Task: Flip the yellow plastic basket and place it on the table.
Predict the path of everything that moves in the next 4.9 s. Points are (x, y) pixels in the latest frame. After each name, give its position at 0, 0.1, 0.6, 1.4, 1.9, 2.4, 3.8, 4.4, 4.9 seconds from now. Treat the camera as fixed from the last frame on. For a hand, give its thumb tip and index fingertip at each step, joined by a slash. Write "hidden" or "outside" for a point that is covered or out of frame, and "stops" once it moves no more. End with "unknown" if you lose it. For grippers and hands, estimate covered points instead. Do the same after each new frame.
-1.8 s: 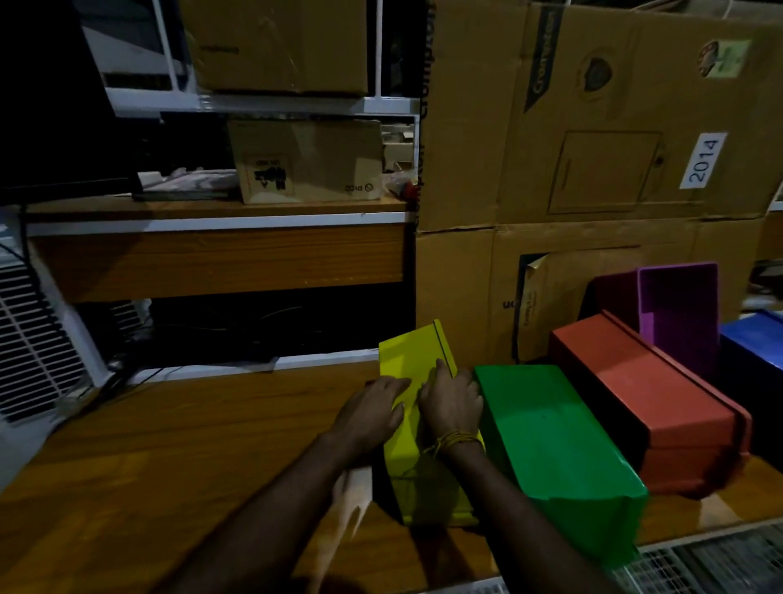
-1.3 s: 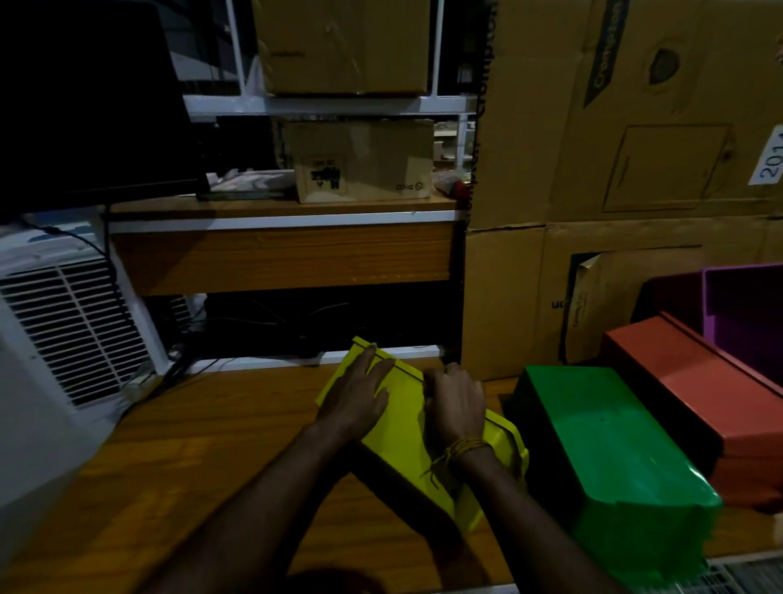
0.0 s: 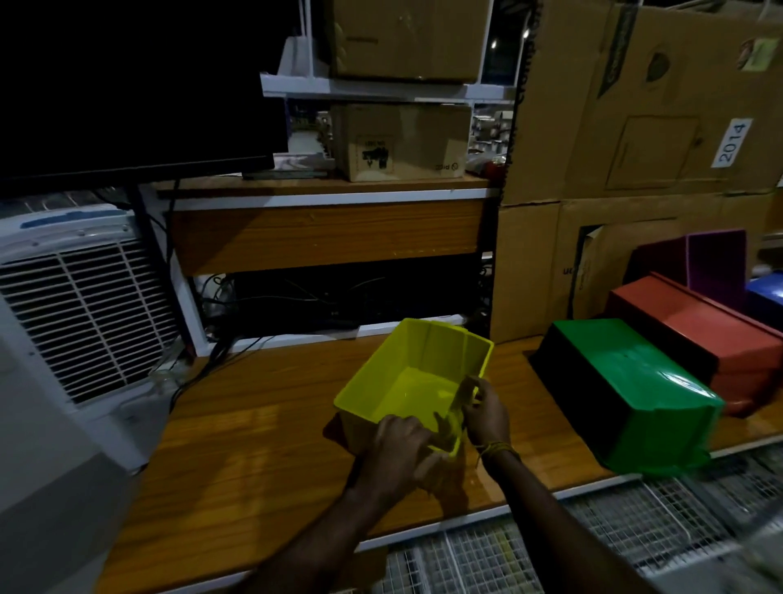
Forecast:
yellow plastic basket: (414, 386) (420, 395) (428, 392) (423, 385) (398, 383) (378, 392) (356, 393) (287, 406) (263, 417)
left hand: (443, 453)/(435, 443) (413, 443)/(406, 429) (384, 392)/(374, 368) (394, 403)/(396, 400) (469, 430)/(457, 422) (362, 459)/(365, 438) (317, 389)/(319, 381) (211, 397)/(219, 390) (177, 439)/(185, 432)
right hand: (464, 411)/(465, 384) (473, 407)/(472, 388) (509, 379)/(496, 374) (494, 384)/(483, 372) (469, 404)/(455, 389) (451, 392)/(446, 382) (417, 350)/(415, 377) (322, 376)/(327, 382) (288, 416)/(295, 414)

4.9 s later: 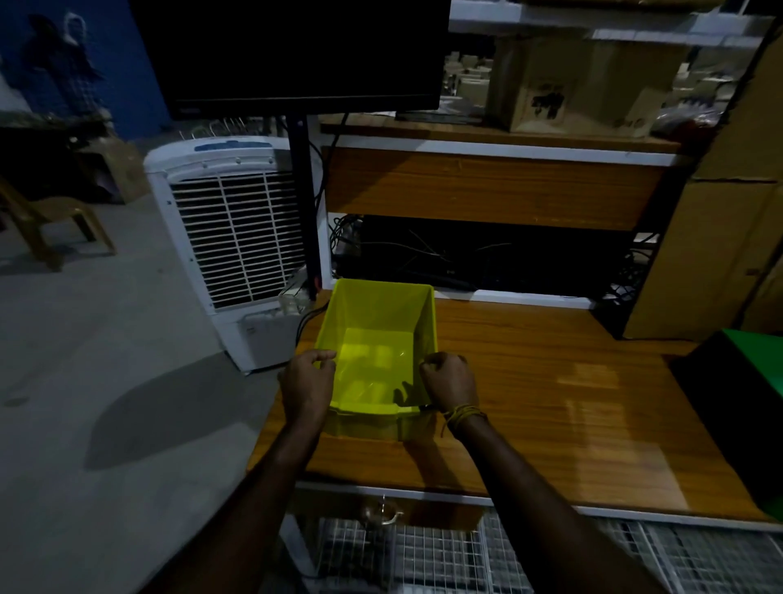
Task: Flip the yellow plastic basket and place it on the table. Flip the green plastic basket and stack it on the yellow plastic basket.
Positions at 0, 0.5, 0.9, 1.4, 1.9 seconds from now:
yellow plastic basket: (377, 356) (355, 352) stops
green plastic basket: (746, 410) (746, 410) (746, 410) (761, 423) (715, 428)
left hand: (326, 359)/(331, 355) (421, 371)/(416, 349) (592, 381)/(585, 351) outside outside/(759, 419)
right hand: (421, 363)/(424, 363) (468, 363)/(471, 342) (630, 381)/(633, 357) outside outside

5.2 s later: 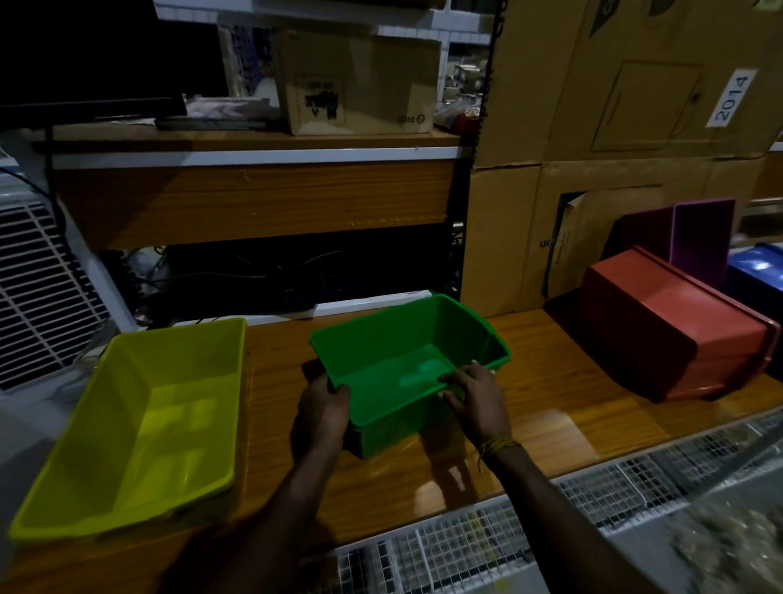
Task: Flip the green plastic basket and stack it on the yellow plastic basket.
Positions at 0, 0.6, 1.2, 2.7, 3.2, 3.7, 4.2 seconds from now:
green plastic basket: (404, 370) (401, 363) (404, 381) (388, 377) (383, 375) (321, 293) (186, 327)
left hand: (344, 385)/(337, 377) (414, 408)/(410, 395) (364, 393)/(363, 373) (354, 379)/(344, 366) (360, 378)/(352, 364) (274, 284)/(268, 280) (88, 320)/(91, 313)
right hand: (440, 393)/(442, 378) (453, 386)/(451, 373) (481, 390)/(483, 370) (457, 370)/(452, 375) (428, 364)/(430, 358) (370, 271)/(372, 270) (196, 299)/(216, 294)

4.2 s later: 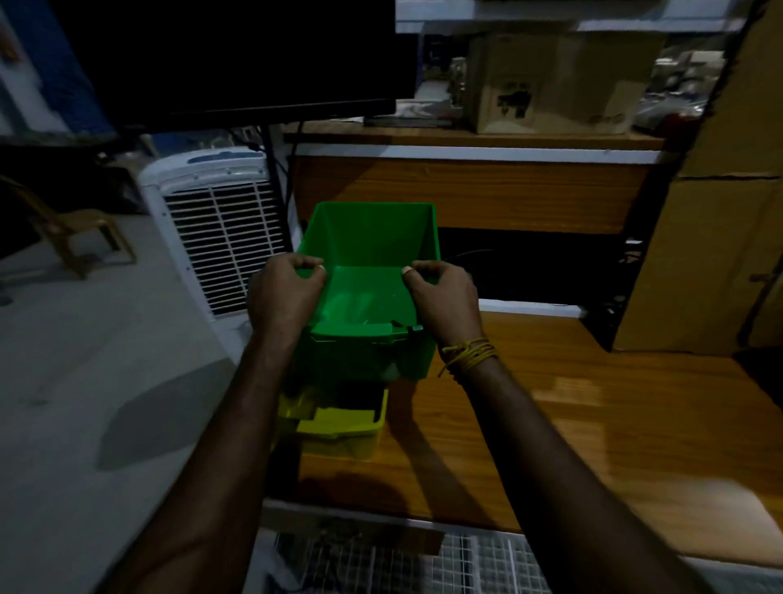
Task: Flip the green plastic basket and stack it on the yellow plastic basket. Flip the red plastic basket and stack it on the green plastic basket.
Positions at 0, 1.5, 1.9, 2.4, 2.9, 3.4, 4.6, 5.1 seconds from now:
green plastic basket: (369, 290) (337, 352) stops
red plastic basket: outside outside outside outside outside outside (782, 426) (687, 417)
left hand: (318, 268)/(318, 264) (297, 366)/(298, 355) (361, 367)/(352, 347) (625, 383)/(616, 350) outside outside (755, 441)/(756, 436) outside
right hand: (399, 266)/(405, 266) (361, 373)/(368, 353) (396, 378)/(403, 348) (665, 388)/(671, 363) outside outside outside (781, 467)/outside

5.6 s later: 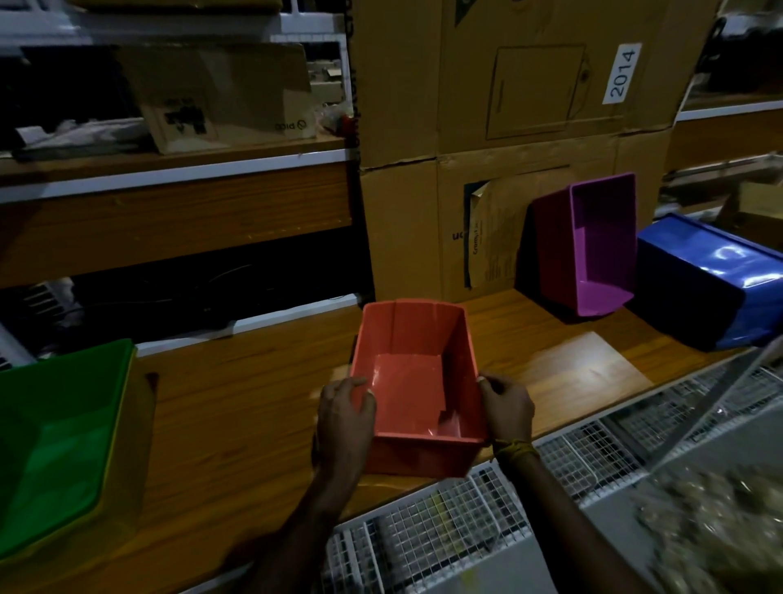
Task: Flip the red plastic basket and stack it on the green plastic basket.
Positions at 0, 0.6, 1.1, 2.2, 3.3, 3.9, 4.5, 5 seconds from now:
red plastic basket: (414, 383) (422, 376) (386, 380) (350, 377) (336, 390) (349, 381) (349, 386) (319, 391)
left hand: (365, 387)/(360, 374) (336, 332)/(336, 319) (328, 398)/(328, 386) (367, 422)/(368, 398) (302, 424)/(302, 410) (289, 384)/(284, 375) (306, 414)/(300, 408) (276, 395)/(275, 395)
right hand: (484, 374)/(478, 372) (504, 325)/(490, 320) (452, 396)/(438, 378) (400, 395)/(395, 383) (408, 368)/(406, 365) (410, 342)/(405, 356) (398, 377)/(394, 374) (360, 383)/(359, 374)

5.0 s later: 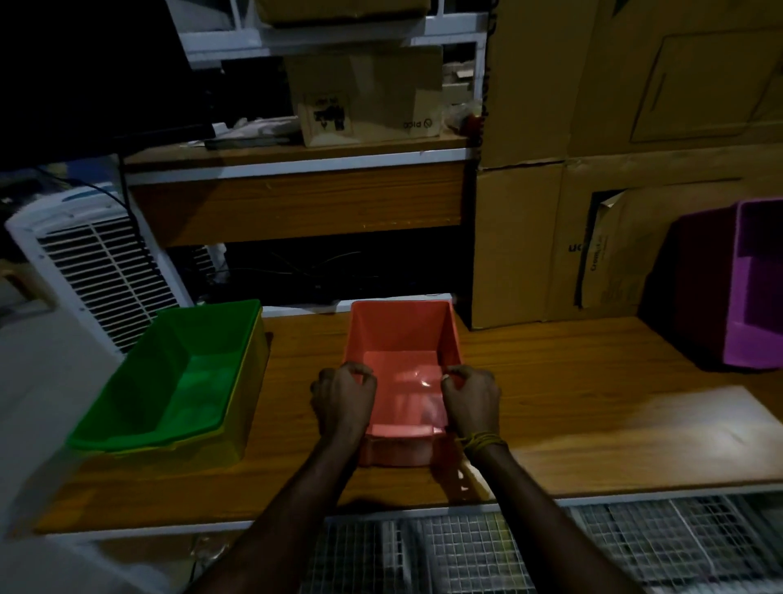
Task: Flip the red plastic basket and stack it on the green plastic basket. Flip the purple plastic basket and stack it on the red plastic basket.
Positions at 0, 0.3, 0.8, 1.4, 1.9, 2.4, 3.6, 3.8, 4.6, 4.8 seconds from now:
red plastic basket: (404, 377) (334, 352) (155, 290) (119, 350) (150, 367) (149, 369) hidden hidden hidden hidden
purple plastic basket: (738, 284) (738, 284) (738, 284) (738, 284) (738, 284) (738, 284) (738, 284) (738, 284) (767, 270) (769, 270)
left hand: (365, 371)/(365, 372) (300, 332)/(303, 331) (103, 273)/(111, 274) (78, 343)/(82, 345) (113, 380)/(119, 373) (240, 366)/(238, 348) (623, 348)/(614, 321) (643, 333)/(636, 306) (728, 250)/(725, 222) (738, 239)/(727, 212)
right hand: (444, 379)/(444, 371) (381, 346)/(386, 343) (193, 274)/(211, 273) (173, 341)/(182, 333) (198, 377)/(204, 371) (274, 367)/(282, 350) (648, 351)/(664, 339) (667, 337)/(686, 327) (733, 268)/(739, 250) (734, 269)/(734, 253)

